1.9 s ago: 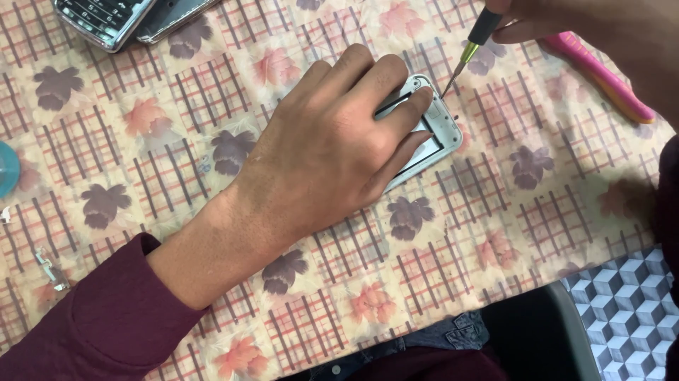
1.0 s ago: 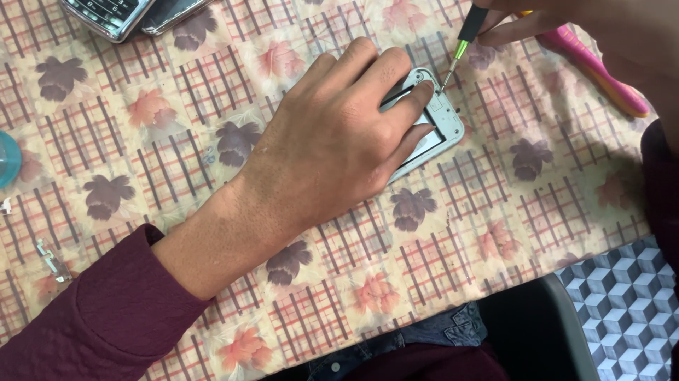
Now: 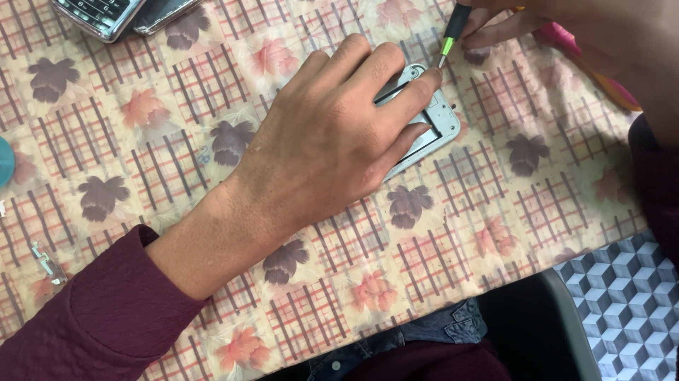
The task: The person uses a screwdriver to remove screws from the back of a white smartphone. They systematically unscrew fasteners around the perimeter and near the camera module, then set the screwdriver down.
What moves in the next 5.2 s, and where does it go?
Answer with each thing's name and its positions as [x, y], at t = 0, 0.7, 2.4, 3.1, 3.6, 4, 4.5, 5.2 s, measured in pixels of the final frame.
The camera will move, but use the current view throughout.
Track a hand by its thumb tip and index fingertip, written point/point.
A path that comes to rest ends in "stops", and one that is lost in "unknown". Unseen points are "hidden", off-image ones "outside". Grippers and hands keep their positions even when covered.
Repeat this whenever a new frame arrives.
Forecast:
green and black screwdriver: [458, 20] [494, 18] [558, 36] [592, 10] outside outside outside hidden
white smartphone with open back: [392, 135] [423, 132] [501, 120] [539, 92] outside outside outside outside
left hand: [425, 128]/[427, 79] [457, 128]/[461, 71] [523, 111]/[522, 94] [563, 86]/[562, 67] outside outside outside outside
right hand: [479, 30]/[456, 26] [497, 47]/[460, 40] [559, 25]/[534, 26] [599, 5]/[584, 6] outside outside outside unknown

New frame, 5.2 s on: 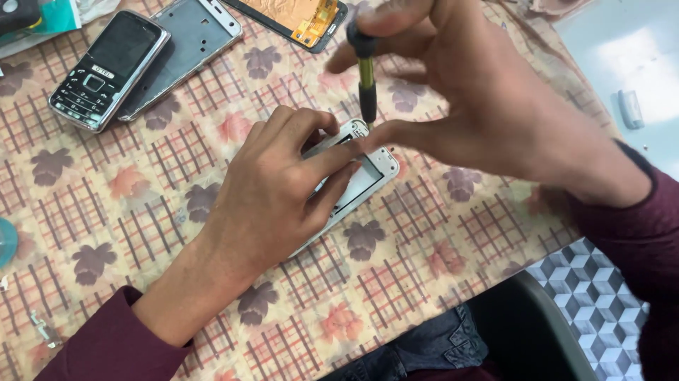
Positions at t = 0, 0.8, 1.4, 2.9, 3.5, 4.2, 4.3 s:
green and black screwdriver: [366, 74] [322, 95] [342, 104] [341, 140] [351, 141] stops
white smartphone with open back: [330, 187] [293, 193] [293, 198] [293, 195] stops
left hand: [356, 171]/[356, 149] [314, 179]/[316, 162] [317, 185]/[317, 170] [317, 183]/[317, 168] stops
right hand: [372, 132]/[391, 48] [328, 136]/[332, 60] [318, 128]/[328, 43] [342, 151]/[325, 97] [358, 152]/[359, 102] [355, 158]/[359, 109] [348, 165]/[354, 111]

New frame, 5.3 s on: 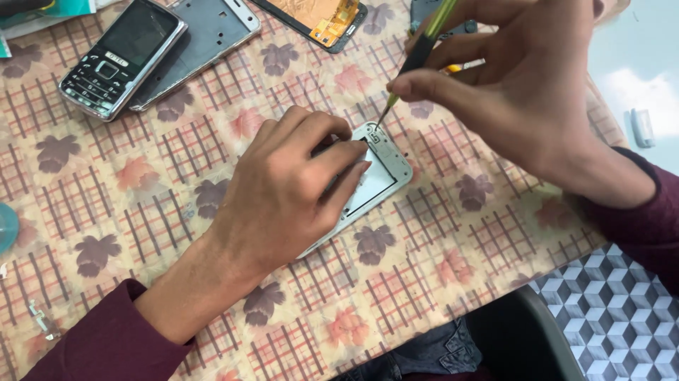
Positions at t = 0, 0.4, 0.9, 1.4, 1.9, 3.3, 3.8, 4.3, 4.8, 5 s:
green and black screwdriver: [429, 38] [397, 50] [399, 54] [398, 56] [401, 64] [399, 75] [400, 74] [399, 78] [405, 73] [410, 71]
left hand: [360, 167]/[355, 153] [348, 171]/[342, 158] [349, 168]/[344, 155] [350, 165]/[344, 131] [348, 168]/[342, 128] [350, 172]/[343, 136] [350, 174]/[343, 136] [349, 175]/[344, 142] [351, 162]/[350, 143] [352, 160]/[355, 143]
right hand: [420, 74]/[451, 7] [391, 75]/[403, 40] [394, 77]/[404, 39] [396, 76]/[403, 34] [406, 84]/[400, 42] [401, 94]/[392, 67] [398, 95]/[395, 51] [396, 98]/[392, 73] [410, 86]/[410, 47] [413, 87]/[415, 48]

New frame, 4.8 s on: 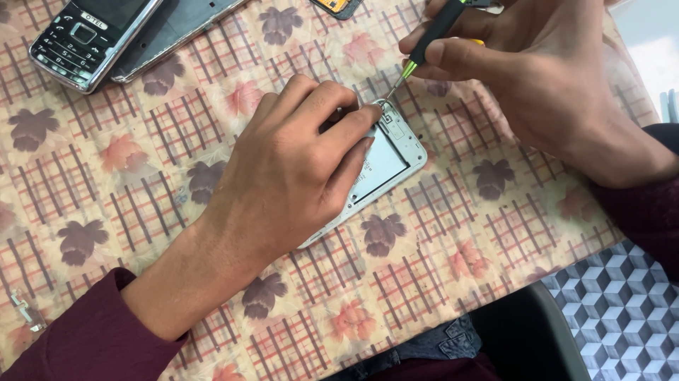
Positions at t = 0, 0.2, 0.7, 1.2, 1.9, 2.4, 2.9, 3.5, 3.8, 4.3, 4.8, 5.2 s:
green and black screwdriver: [440, 24] [446, 22] [444, 22] [389, 25] [408, 9] outside [440, 0] [453, 2] outside outside outside [486, 10]
white smartphone with open back: [349, 175] [351, 173] [351, 172] [354, 172] [358, 170] [365, 166] [368, 161] [368, 161] [368, 161] [390, 156] [388, 147] [385, 152]
left hand: [367, 142]/[366, 118] [369, 138]/[372, 117] [362, 134]/[364, 121] [363, 128]/[357, 120] [365, 122]/[362, 112] [378, 97]/[376, 99] [341, 72]/[355, 69] [352, 66]/[364, 65] [356, 80]/[365, 80] [440, 214]/[408, 58] [418, 186]/[404, 64] [413, 196]/[394, 76]
right hand: [446, 43]/outside [448, 45]/outside [444, 52]/[459, 6] [416, 76]/outside [409, 93]/outside [448, 74]/outside [421, 69]/outside [446, 54]/outside [435, 38]/outside [489, 19]/outside [481, 55]/outside [488, 75]/[495, 20]

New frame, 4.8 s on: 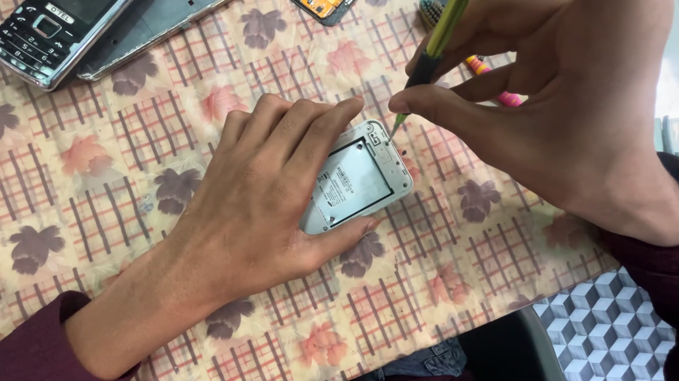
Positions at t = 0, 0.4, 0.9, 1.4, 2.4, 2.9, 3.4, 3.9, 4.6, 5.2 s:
green and black screwdriver: [439, 37] [419, 63] [427, 67] [432, 97] [428, 86] [430, 91] [419, 75] [439, 62] [428, 70] [391, 53]
white smartphone with open back: [331, 188] [326, 194] [314, 198] [310, 215] [310, 220] [309, 217] [312, 210] [308, 210] [307, 210] [299, 201]
left hand: [362, 231]/[344, 105] [356, 240]/[335, 116] [278, 293]/[244, 165] [272, 312]/[238, 188] [267, 318]/[222, 188] [268, 310]/[226, 186] [271, 308]/[230, 182] [266, 307]/[226, 182] [265, 306]/[225, 182] [253, 308]/[211, 162]
right hand: [423, 103]/[455, 33] [428, 126]/[423, 77] [423, 110]/[407, 36] [399, 122]/[423, 13] [426, 143]/[454, 46] [426, 117]/[444, 16] [415, 106]/outside [436, 108]/[427, 58] [412, 125]/[409, 79] [398, 106]/outside

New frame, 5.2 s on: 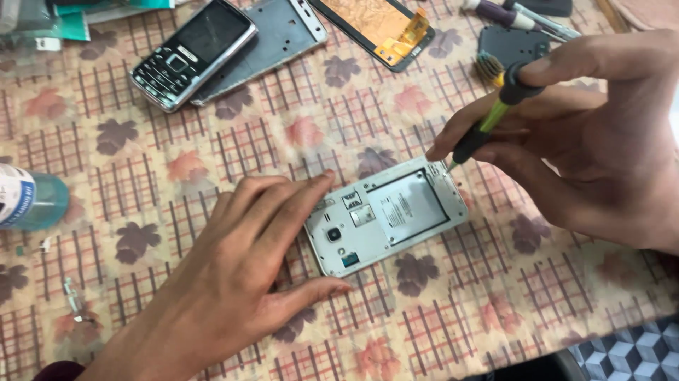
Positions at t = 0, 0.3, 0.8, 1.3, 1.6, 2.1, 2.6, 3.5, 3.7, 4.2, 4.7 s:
green and black screwdriver: [492, 114] [515, 53] [534, 69] [543, 82] [550, 62] [546, 65] [549, 61] [540, 62] [546, 60] [540, 56] [546, 57]
white smartphone with open back: [385, 217] [393, 186] [400, 195] stops
left hand: [342, 302]/[324, 180] [351, 271]/[329, 157] [354, 279]/[331, 166] [355, 280]/[332, 165] [351, 273]/[328, 163] [351, 269]/[329, 163] [350, 270]/[328, 165] [351, 269]/[329, 164] [350, 269]/[330, 165] stops
right hand: [484, 149]/[510, 63] [514, 99]/[551, 6] [536, 112]/[577, 28] [517, 122]/[577, 16] [526, 106]/[515, 85] [516, 106]/[506, 88] [512, 102]/[503, 80] [511, 104]/[500, 87] [516, 108]/[506, 85] [503, 97]/[488, 81] [513, 103]/[514, 66]

